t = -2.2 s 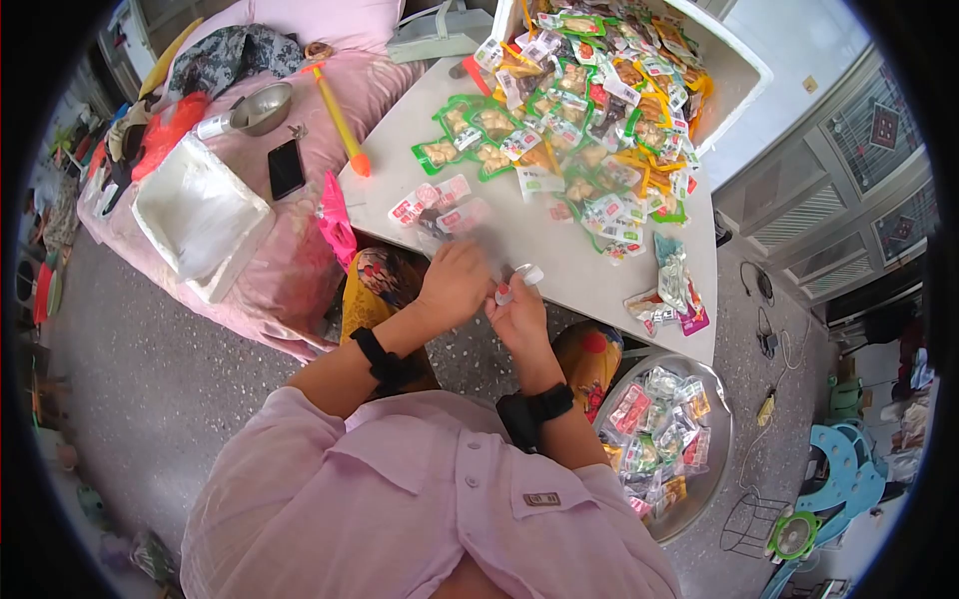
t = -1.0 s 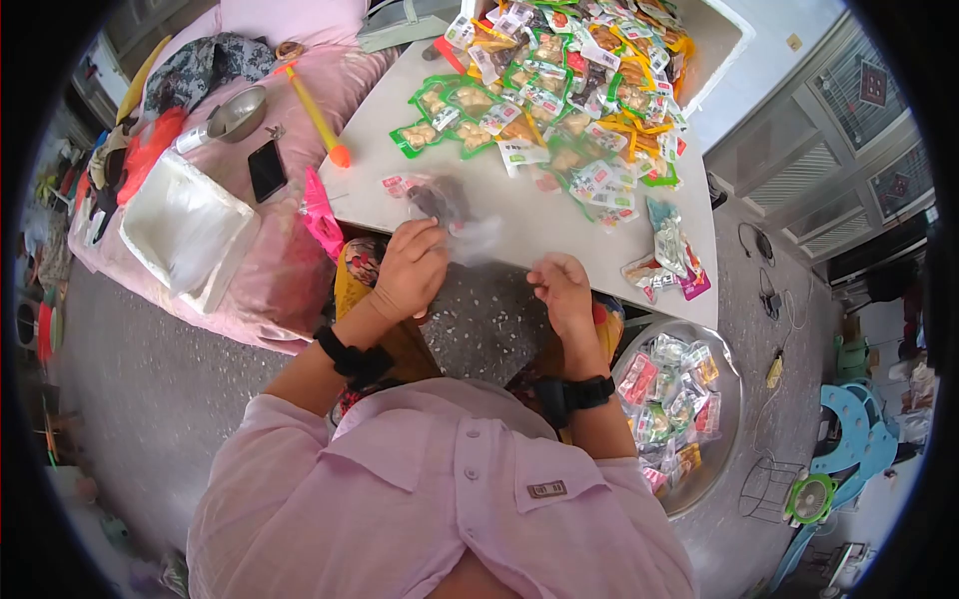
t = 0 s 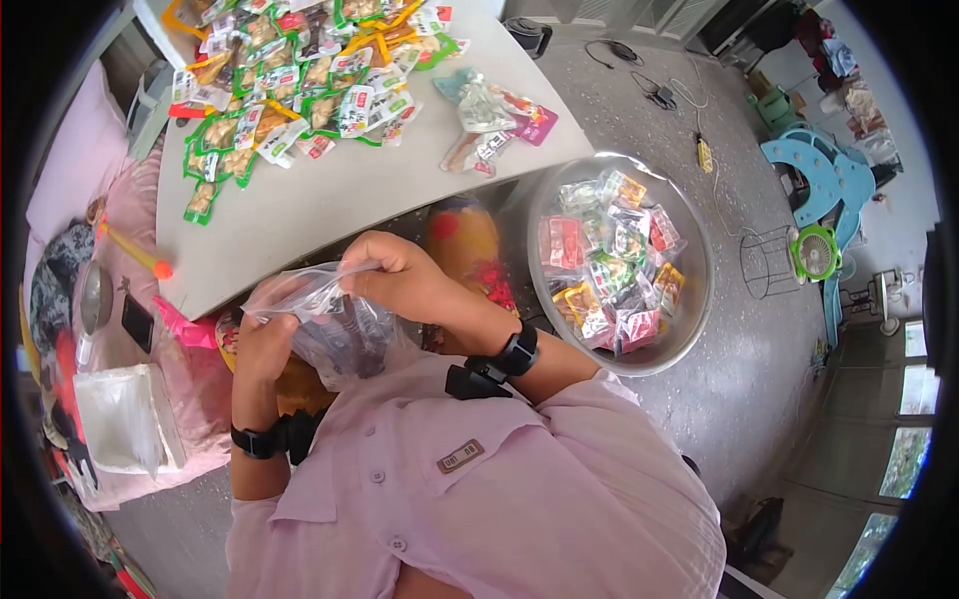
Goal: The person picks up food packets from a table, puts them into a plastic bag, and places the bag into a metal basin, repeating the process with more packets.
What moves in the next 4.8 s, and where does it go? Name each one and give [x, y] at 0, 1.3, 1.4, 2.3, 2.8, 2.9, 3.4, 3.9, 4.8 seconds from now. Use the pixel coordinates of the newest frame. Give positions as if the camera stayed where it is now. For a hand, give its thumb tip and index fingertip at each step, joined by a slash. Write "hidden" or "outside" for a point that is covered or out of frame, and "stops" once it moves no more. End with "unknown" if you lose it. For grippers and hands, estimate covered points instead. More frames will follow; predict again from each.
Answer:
clear plastic bag of dark snack packets: [339, 326] [565, 220] [613, 226] [662, 299] stops
left hand: [290, 313]/[300, 286] [352, 298]/[357, 289] [348, 309]/[349, 305] [345, 339]/[342, 335] stops
right hand: [345, 285]/[342, 274] [630, 234]/[629, 237] [658, 241]/[657, 245] [678, 308]/[678, 308] [607, 273]/[605, 272] [601, 272]/[599, 271] [593, 280]/[590, 279] [577, 282]/[576, 281] [567, 280]/[566, 282]

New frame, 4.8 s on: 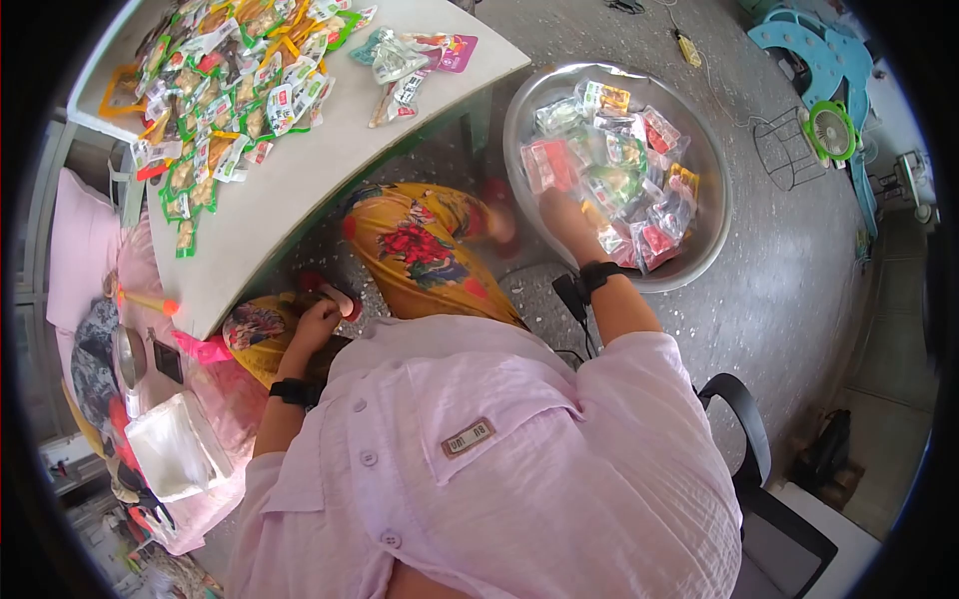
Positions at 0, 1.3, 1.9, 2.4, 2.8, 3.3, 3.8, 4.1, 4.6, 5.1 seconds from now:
clear zip plastic bag: hidden hidden hidden hidden hidden [133, 397] [220, 332] [227, 323] [233, 324] [223, 326]
left hand: [338, 315]/[337, 311] [326, 311]/[326, 303] [155, 410]/[151, 408] [183, 459]/[185, 460] [166, 461]/[168, 462] [150, 414]/[153, 415] [256, 323]/[257, 332] [265, 313]/[264, 321] [256, 320]/[256, 328] [258, 325]/[248, 319]
right hand: [546, 199]/[548, 202] [449, 168]/[448, 161] [435, 175]/[432, 170] [418, 176]/[412, 172] [424, 175]/[419, 170] [400, 180]/[396, 175] [239, 304]/[241, 302] [256, 296]/[260, 300] [263, 296]/[265, 301] [248, 306]/[250, 308]

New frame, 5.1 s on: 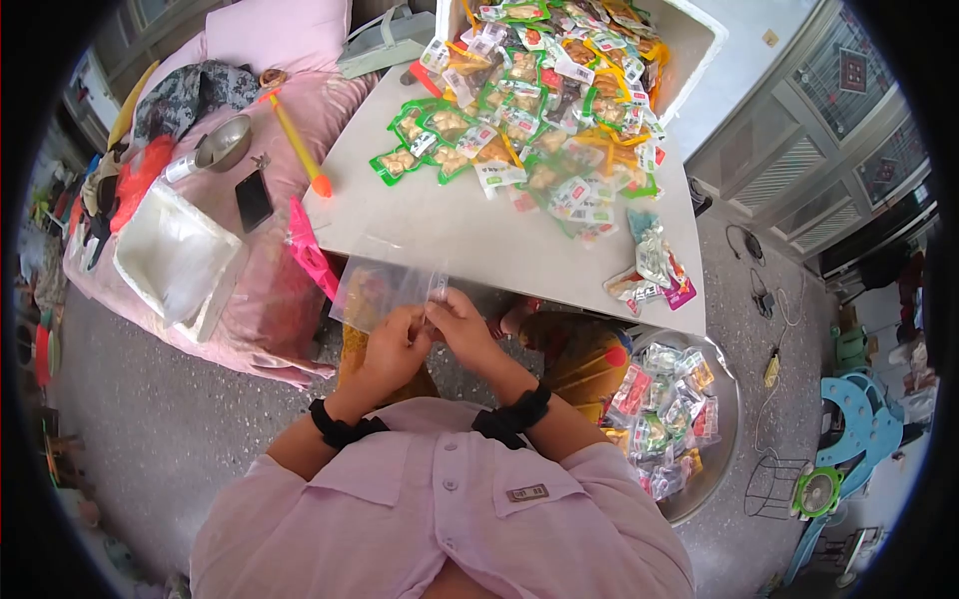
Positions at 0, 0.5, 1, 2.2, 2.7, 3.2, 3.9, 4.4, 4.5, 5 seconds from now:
clear zip plastic bag: [390, 291] [378, 191] [380, 210] [393, 214] [394, 214] [397, 221] [404, 211] stops
green snack packet: hidden hidden [544, 178] [492, 237] [475, 262] [458, 245] [416, 209] stops
left hand: [424, 330]/[423, 317] [389, 261]/[395, 241] [428, 249]/[425, 246] [433, 250]/[433, 244] [433, 249]/[435, 242] [443, 264]/[446, 257] [438, 256]/[446, 244] [439, 259]/[439, 253] stops
right hand: [430, 307]/[424, 306] [425, 230]/[419, 227] [530, 198]/[547, 186] [516, 243]/[522, 233] [494, 261]/[488, 242] [485, 262]/[481, 256] [451, 233]/[449, 231] [595, 166]/[602, 165] [601, 161]/[609, 159] [575, 156]/[575, 154]

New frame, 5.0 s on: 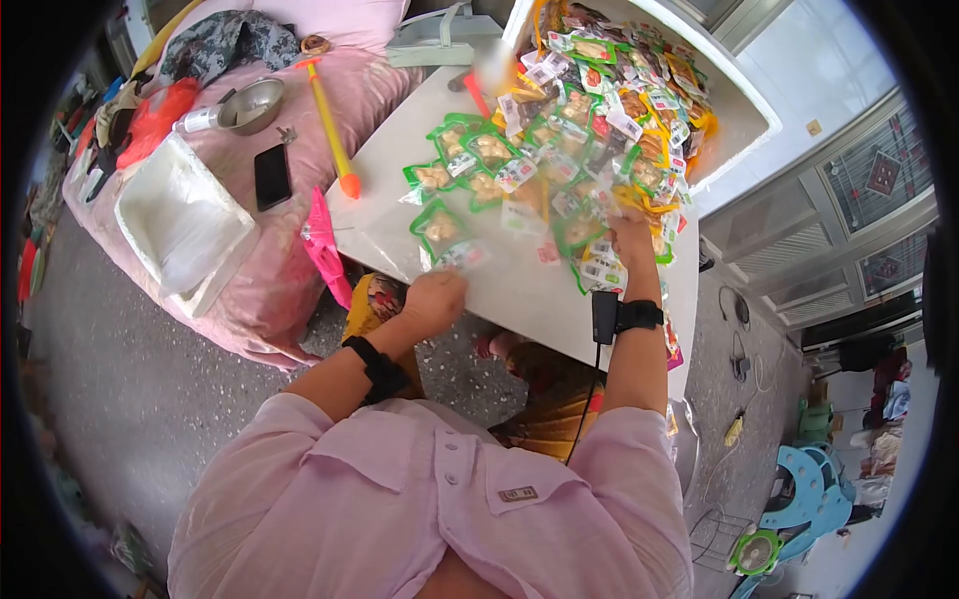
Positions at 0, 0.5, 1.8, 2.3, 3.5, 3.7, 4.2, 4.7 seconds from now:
clear zip plastic bag: [432, 237] [434, 239] [437, 249] [427, 248] [430, 255] [428, 260] [426, 263] [422, 248]
green snack packet: [445, 235] [445, 238] [446, 247] [436, 246] [436, 250] [430, 244] [428, 240] [420, 222]
green snack packet: [587, 243] [543, 294] [495, 306] [515, 317] [491, 307] [450, 276] [436, 279] [426, 258]
yellow snack packet with white label: [637, 204] [608, 246] stops
left hand: [458, 295]/[460, 289] [460, 295]/[456, 292] [476, 301]/[475, 298] [461, 293]/[461, 287] [483, 305]/[479, 302] [476, 307]/[475, 304] [466, 323]/[467, 317] [464, 307]/[463, 304]
right hand: [610, 218]/[608, 216] [576, 319]/[579, 307] [509, 308]/[500, 292] [541, 327]/[537, 315] [508, 307]/[498, 294] [484, 290]/[471, 277] [481, 304]/[476, 299] [463, 281]/[463, 276]

